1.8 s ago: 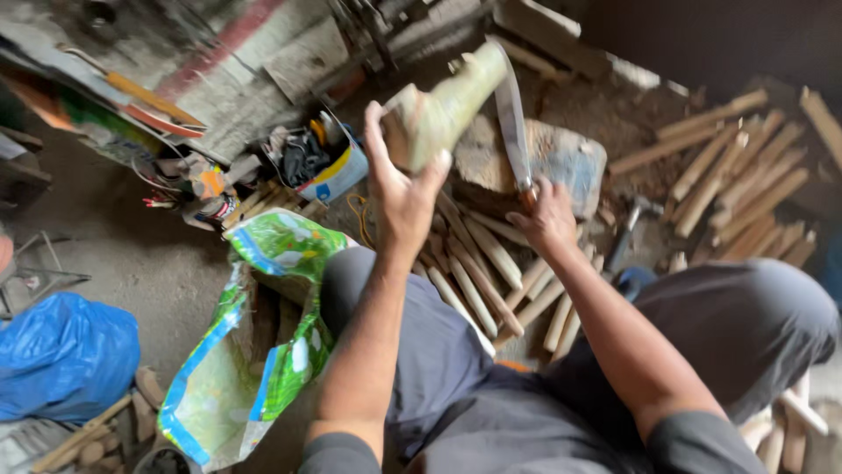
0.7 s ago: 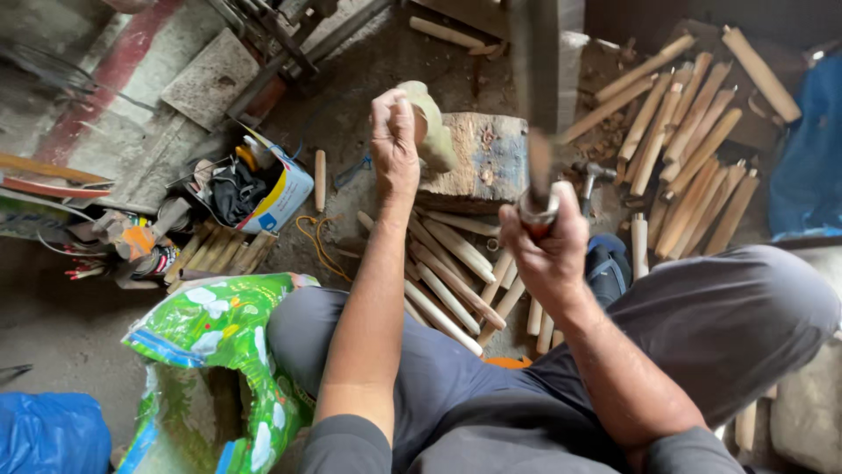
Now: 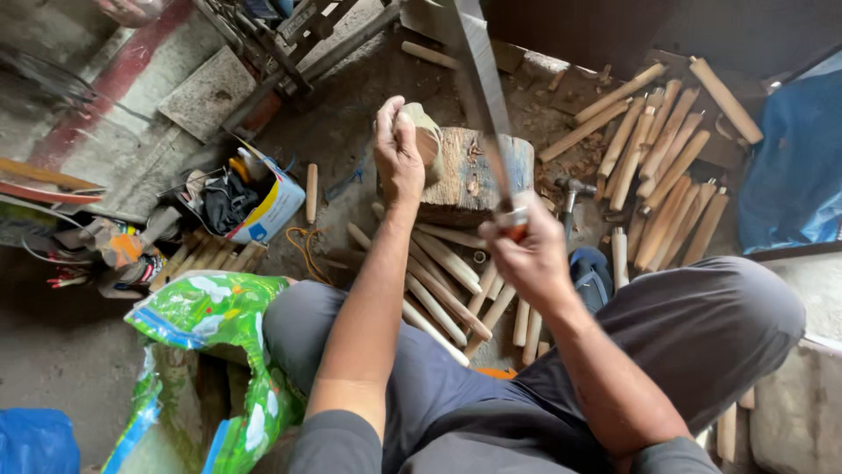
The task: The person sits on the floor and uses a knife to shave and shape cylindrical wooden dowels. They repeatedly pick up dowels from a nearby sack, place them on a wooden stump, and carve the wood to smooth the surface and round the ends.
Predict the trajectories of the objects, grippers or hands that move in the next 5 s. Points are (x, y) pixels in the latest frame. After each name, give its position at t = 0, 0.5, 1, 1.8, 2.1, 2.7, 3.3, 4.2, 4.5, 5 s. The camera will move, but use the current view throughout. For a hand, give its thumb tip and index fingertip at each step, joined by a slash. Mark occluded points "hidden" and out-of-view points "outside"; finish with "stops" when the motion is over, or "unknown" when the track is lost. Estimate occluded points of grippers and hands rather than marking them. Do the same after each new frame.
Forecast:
short greenish wooden log: (424, 140) (416, 121) (424, 150) (412, 137) (426, 124) (437, 124) (432, 132) (423, 135) (439, 126) (444, 127)
machete with orange handle: (487, 112) (455, 137) (444, 140) (436, 141) (459, 128) (471, 121) (501, 178) hidden hidden hidden
green and white printed sack: (208, 366) (208, 366) (208, 366) (208, 366) (208, 366) (196, 322) (166, 344) outside (54, 427) (90, 403)
left hand: (397, 109)/(397, 93) (401, 121)/(398, 102) (397, 127)/(397, 114) (394, 123)/(387, 109) (378, 328)/(347, 322) (199, 387)/(199, 384) (63, 418)/(64, 404) outside (46, 428)/(43, 426) (127, 407)/(113, 397)
right hand: (494, 224)/(508, 223) (457, 249)/(465, 244) (460, 250)/(463, 247) (462, 239)/(467, 238) (467, 222)/(478, 221) (477, 217)/(489, 213) (485, 198)/(496, 204) (482, 186)/(488, 188) (502, 187)/(509, 195) unknown

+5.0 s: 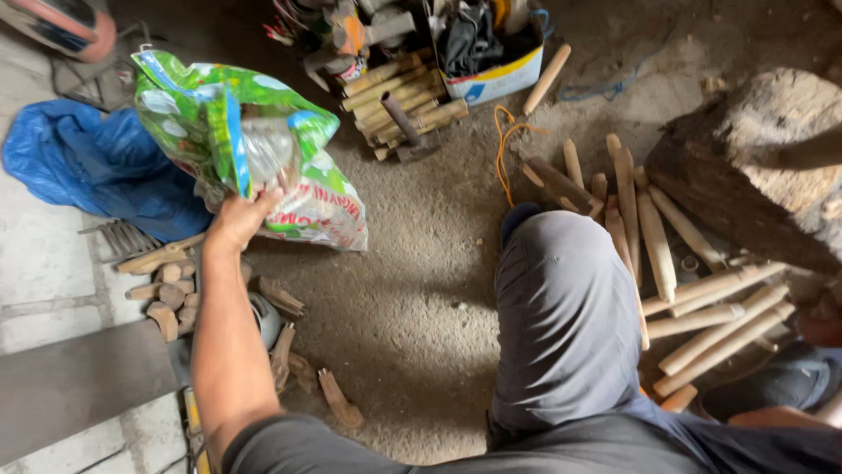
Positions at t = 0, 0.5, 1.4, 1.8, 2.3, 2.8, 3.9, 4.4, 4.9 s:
short greenish wooden log: (813, 145) outside (771, 131) (799, 157) outside (841, 107) outside outside outside
machete with orange handle: hidden hidden (834, 105) outside outside outside outside outside outside
green and white printed sack: (257, 158) (474, 189) (451, 153) stops
left hand: (283, 186)/(275, 167) (535, 253)/(525, 258) (775, 106)/(767, 141) (830, 112)/outside outside outside outside outside outside

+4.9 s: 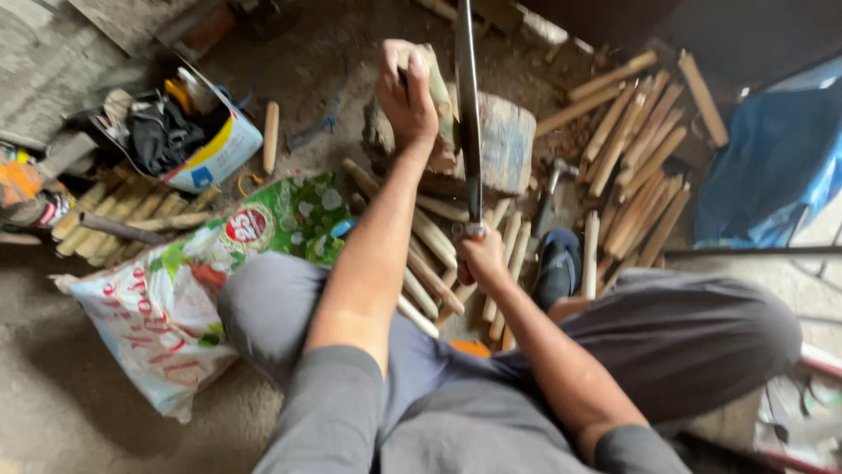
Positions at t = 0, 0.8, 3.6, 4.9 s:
short greenish wooden log: (437, 105) (448, 86) hidden (395, 83)
machete with orange handle: (470, 125) (474, 123) (433, 178) (438, 109)
left hand: (412, 47)/(413, 52) (407, 47)/(413, 43) (438, 97)/(394, 69) (377, 41)/(360, 39)
right hand: (454, 238)/(457, 229) (457, 232)/(466, 232) (474, 232)/(479, 215) (448, 229)/(455, 228)

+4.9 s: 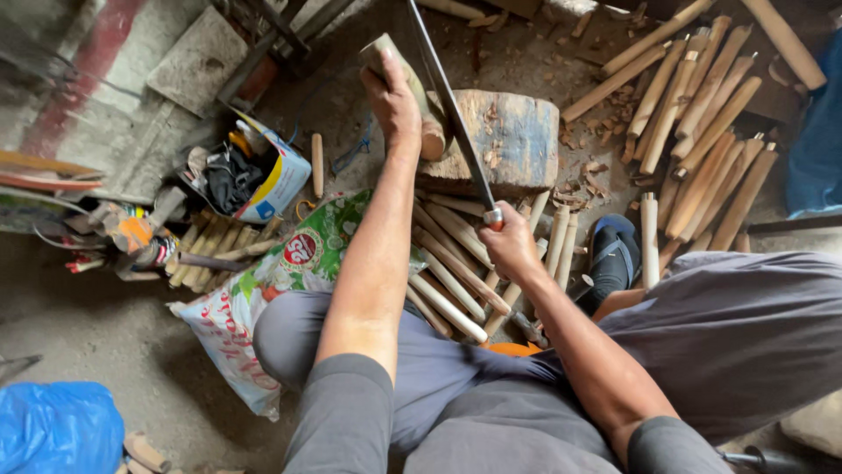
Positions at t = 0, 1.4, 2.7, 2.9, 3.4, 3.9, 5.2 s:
short greenish wooden log: (413, 99) (420, 116) (436, 92) (426, 123) (401, 122) (399, 112) (410, 116)
machete with orange handle: (454, 116) (481, 117) (475, 143) (486, 118) (446, 118) (455, 131) (457, 117)
left hand: (389, 65)/(378, 66) (397, 94)/(384, 81) (433, 144)/(415, 116) (393, 143)/(395, 121) (361, 97)/(363, 101) (396, 121)/(361, 89) (422, 120)/(376, 97)
right hand: (480, 231)/(486, 229) (493, 215)/(508, 218) (484, 228)/(493, 224) (485, 220)/(497, 219) (479, 224)/(492, 226) (473, 239)/(484, 233) (485, 224)/(497, 225)

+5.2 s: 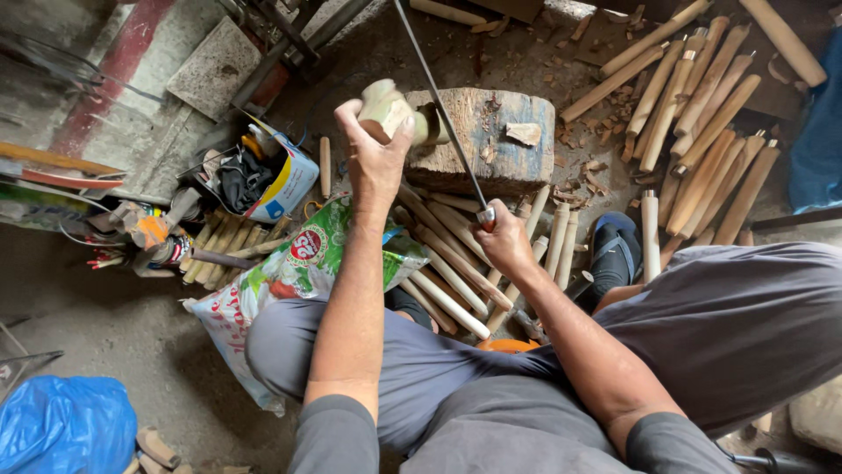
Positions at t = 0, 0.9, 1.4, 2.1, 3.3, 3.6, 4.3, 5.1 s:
short greenish wooden log: (395, 116) (408, 140) (405, 128) (407, 126) (404, 116) (405, 120) (410, 126) (423, 165)
machete with orange handle: (445, 116) (442, 121) (428, 122) (438, 119) (449, 118) (461, 144) (450, 124) (445, 136)
left hand: (407, 119)/(362, 97) (383, 111)/(381, 94) (376, 118)/(382, 98) (374, 111)/(379, 91) (370, 106)/(374, 90) (376, 111)/(379, 94) (379, 112)/(382, 95) (389, 139)/(408, 136)
right hand: (475, 222)/(486, 222) (467, 223)/(472, 217) (466, 220)/(473, 228) (460, 240)/(467, 226) (480, 252)/(483, 240) (480, 218)/(477, 223) (468, 251)/(475, 251) (486, 257)/(492, 251)

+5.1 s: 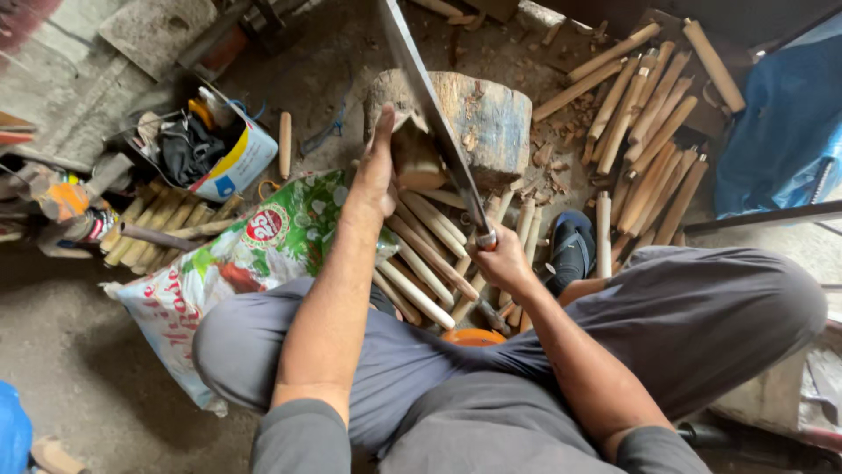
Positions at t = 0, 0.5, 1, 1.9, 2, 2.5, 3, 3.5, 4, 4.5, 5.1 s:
short greenish wooden log: (416, 151) (423, 95) (425, 95) (429, 85) (421, 95) (398, 111) (424, 93) (427, 108) (420, 98) (408, 76) (409, 74)
machete with orange handle: (437, 125) (484, 111) (455, 114) (469, 170) (442, 122) (422, 132) (464, 88) (462, 95) (484, 95) (447, 103) (458, 100)
left hand: (387, 120)/(400, 121) (426, 108)/(424, 95) (407, 109)/(412, 95) (413, 112)/(416, 100) (412, 118)/(412, 105) (394, 93)/(386, 76) (417, 80)/(408, 24) (390, 56)/(397, 53) (387, 58)/(393, 50) (375, 48)/(385, 50) (375, 49)/(384, 48)
right hand: (468, 248)/(475, 243) (470, 223)/(481, 218) (464, 221)/(476, 222) (465, 201)/(471, 197) (448, 220)/(458, 218) (454, 232)/(459, 226) (469, 213)/(483, 209) (471, 204)/(485, 204) (481, 202)/(489, 198) (461, 227)/(467, 213) (473, 217)/(478, 214)

